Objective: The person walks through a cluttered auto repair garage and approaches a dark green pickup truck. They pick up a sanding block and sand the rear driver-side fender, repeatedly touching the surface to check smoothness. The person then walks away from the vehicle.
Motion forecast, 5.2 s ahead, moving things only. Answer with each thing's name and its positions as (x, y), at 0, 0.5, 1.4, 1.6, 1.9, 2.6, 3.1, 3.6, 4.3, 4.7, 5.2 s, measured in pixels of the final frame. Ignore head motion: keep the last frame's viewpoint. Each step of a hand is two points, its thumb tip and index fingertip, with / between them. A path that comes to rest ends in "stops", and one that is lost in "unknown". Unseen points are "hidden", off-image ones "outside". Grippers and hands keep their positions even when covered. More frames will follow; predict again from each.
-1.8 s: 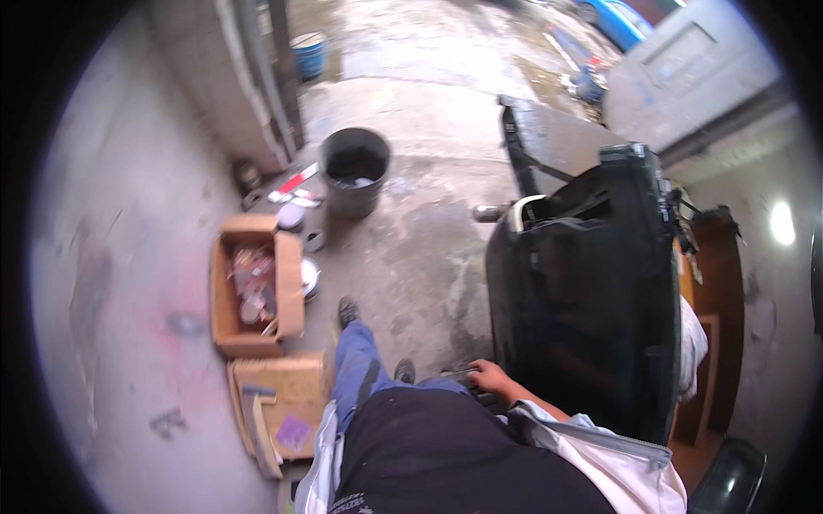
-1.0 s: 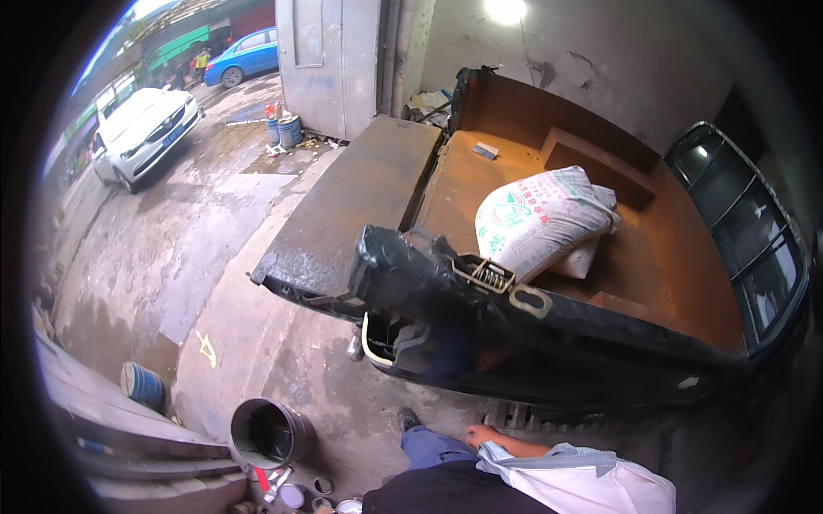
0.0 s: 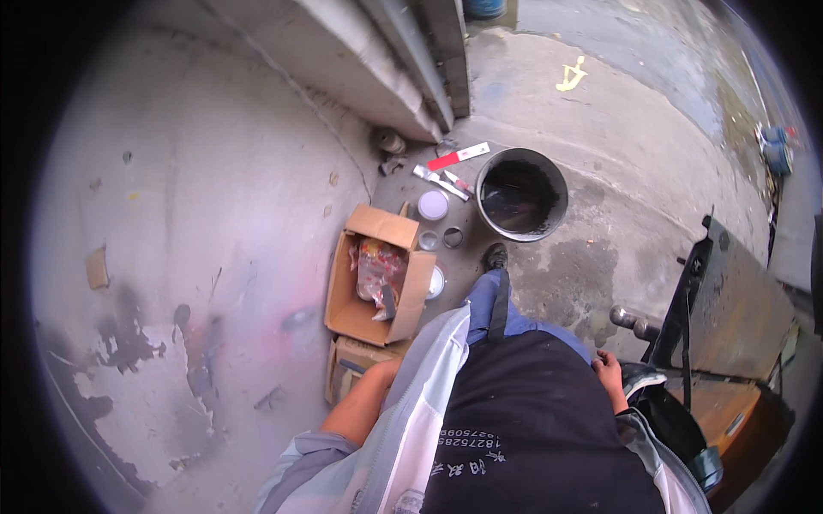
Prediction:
sanding block with dark sandpaper: (405, 211) (405, 211) (405, 211) (405, 211) (405, 211) (405, 211) (405, 211) (405, 211) (405, 211) (417, 165) (605, 276)
left hand: (429, 364)/(435, 366) (469, 329)/(473, 331) (545, 194)/(542, 206) (582, 160)/(577, 169) (579, 138)/(579, 149) (620, 215)/(626, 219) (628, 241)/(632, 238) (654, 178)/(660, 173) (621, 159)/(623, 153) (649, 128)/(651, 124) (634, 261)/(624, 276)
right hand: (593, 361)/(597, 351) (625, 305)/(627, 296) (686, 233)/(681, 227) (702, 225)/(695, 222) (710, 173)/(703, 172) (694, 100)/(686, 98) (592, 62)/(580, 59) (453, 150)/(442, 152) (404, 202)/(397, 207) (424, 152)/(407, 150) (602, 240)/(575, 269)

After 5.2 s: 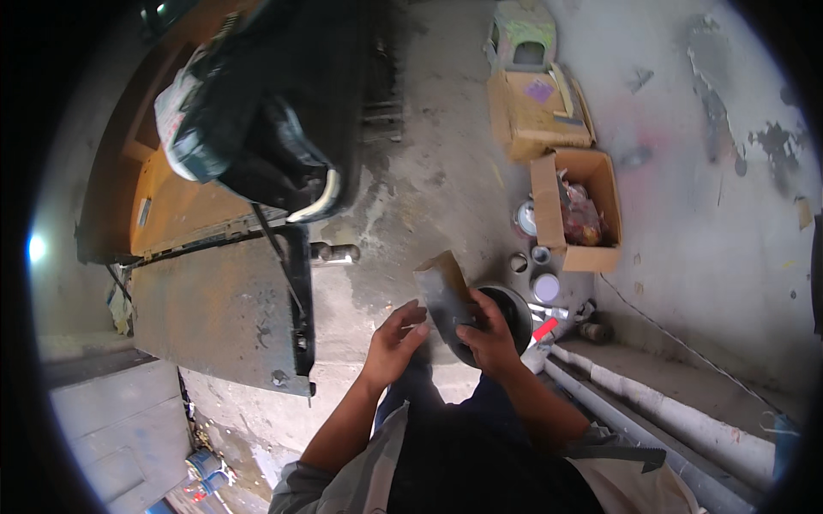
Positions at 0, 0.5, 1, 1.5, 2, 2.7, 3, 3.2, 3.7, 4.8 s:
sanding block with dark sandpaper: (449, 303) (355, 255) (419, 121) (449, 12) outside outside outside outside outside outside
left hand: (420, 329)/(414, 309) (338, 264)/(333, 262) (401, 118)/(398, 114) (445, 11)/(440, 7) outside outside outside stops
right hand: (459, 333)/(468, 296) (379, 263)/(382, 236) (447, 123)/(455, 102) (468, 16)/(474, 3) outside outside outside outside outside outside

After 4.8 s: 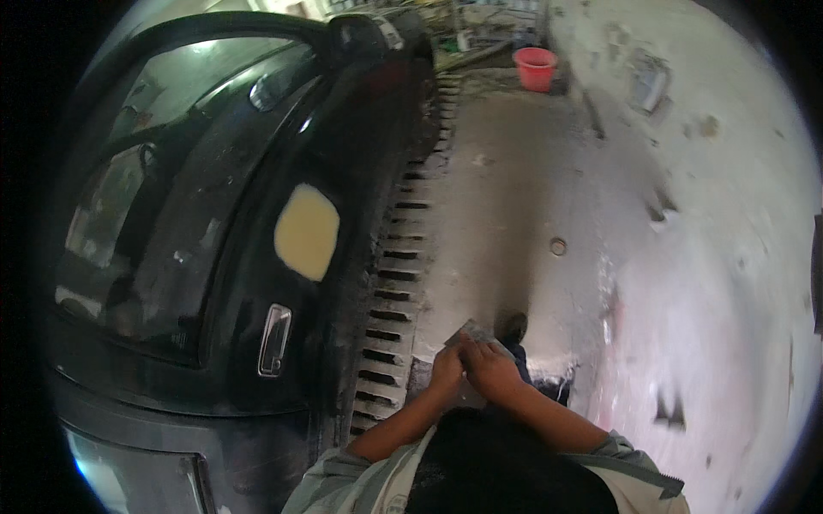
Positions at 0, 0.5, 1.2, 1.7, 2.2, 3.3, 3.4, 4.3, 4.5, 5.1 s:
sanding block with dark sandpaper: (471, 341) (493, 189) (490, 94) (495, 54) (469, 39) (486, 42) (486, 42) (484, 50) (487, 55) (498, 54)
left hand: (459, 345)/(468, 348) (479, 196)/(486, 203) (487, 98)/(494, 100) (483, 61)/(485, 66) (461, 41)/(464, 45) (416, 24)/(411, 16) (416, 24)/(412, 16) unknown
right hand: (470, 366)/(464, 333) (501, 191)/(492, 164) (494, 93)/(488, 80) (495, 53)/(489, 49) (471, 38)/(466, 32) (487, 42)/(486, 39) (487, 42)/(487, 40) (483, 51)/(483, 48) (488, 56)/(488, 54) (499, 55)/(498, 54)

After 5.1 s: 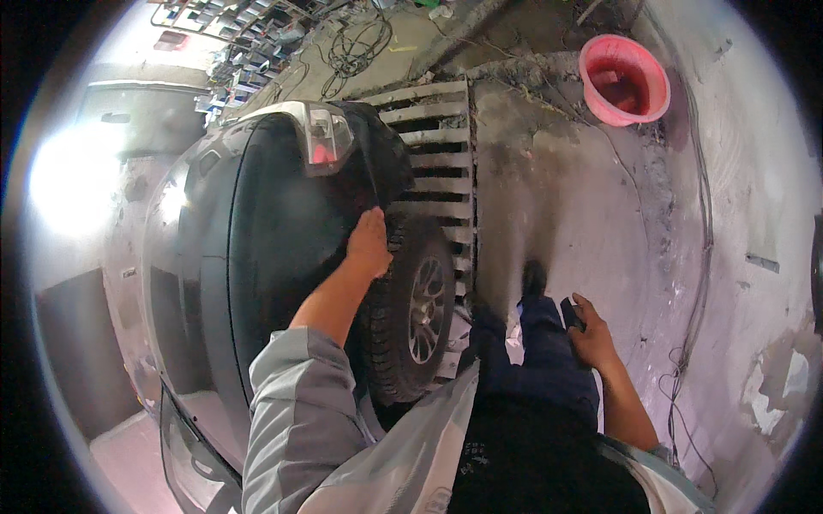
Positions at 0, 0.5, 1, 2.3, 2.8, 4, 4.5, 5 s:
sanding block with dark sandpaper: (571, 319) (550, 312) (480, 349) (311, 219) (292, 215) (282, 236) (271, 208) (281, 246)
left hand: (389, 256)/(382, 221) (424, 353)/(422, 353) (402, 388)/(405, 381) (289, 438)/(281, 434) (289, 441)/(283, 436) stops
right hand: (572, 331)/(575, 294) (547, 315)/(537, 275) (479, 349)/(458, 317) (321, 240)/(280, 220) (309, 240)/(268, 220) (288, 264)/(258, 242) (278, 235)/(242, 212) (281, 270)/(252, 245)

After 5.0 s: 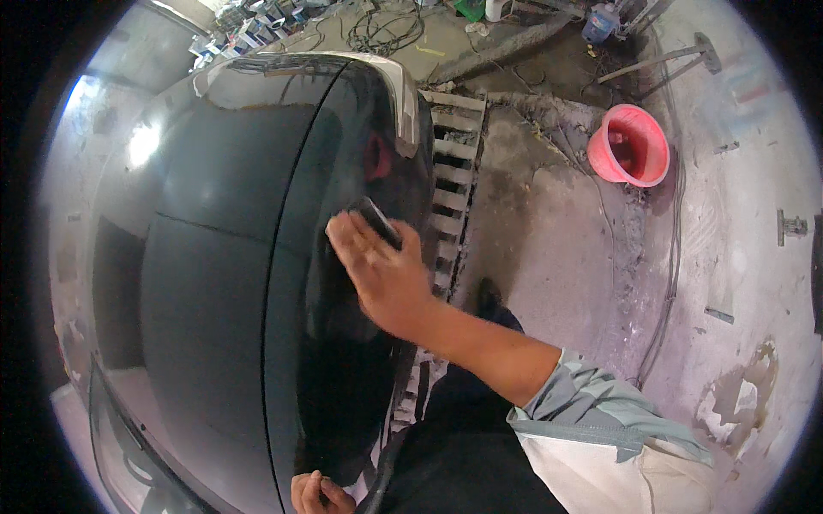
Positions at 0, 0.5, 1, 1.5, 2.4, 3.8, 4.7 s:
sanding block with dark sandpaper: (375, 226) (396, 159) (391, 222) (397, 172) (371, 238) (389, 229) (400, 167)
right hand: (356, 257)/(337, 214) (379, 199)/(367, 149) (382, 258)/(364, 219) (381, 216)/(363, 169) (357, 268)/(336, 226) (379, 257)/(357, 217) (380, 203)/(368, 153)

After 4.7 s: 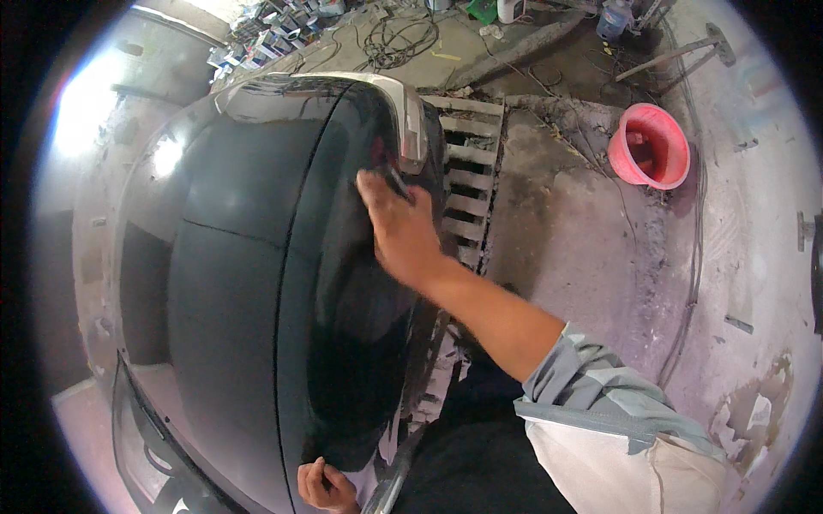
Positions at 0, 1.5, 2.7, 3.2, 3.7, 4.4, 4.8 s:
sanding block with dark sandpaper: (396, 188) (373, 243) (392, 231) (387, 189) (361, 264) (386, 258) (378, 252)
right hand: (381, 222)/(364, 177) (359, 279)/(337, 244) (384, 263)/(359, 228) (365, 221)/(350, 176) (347, 295)/(324, 262) (380, 292)/(357, 258) (369, 286)/(341, 250)

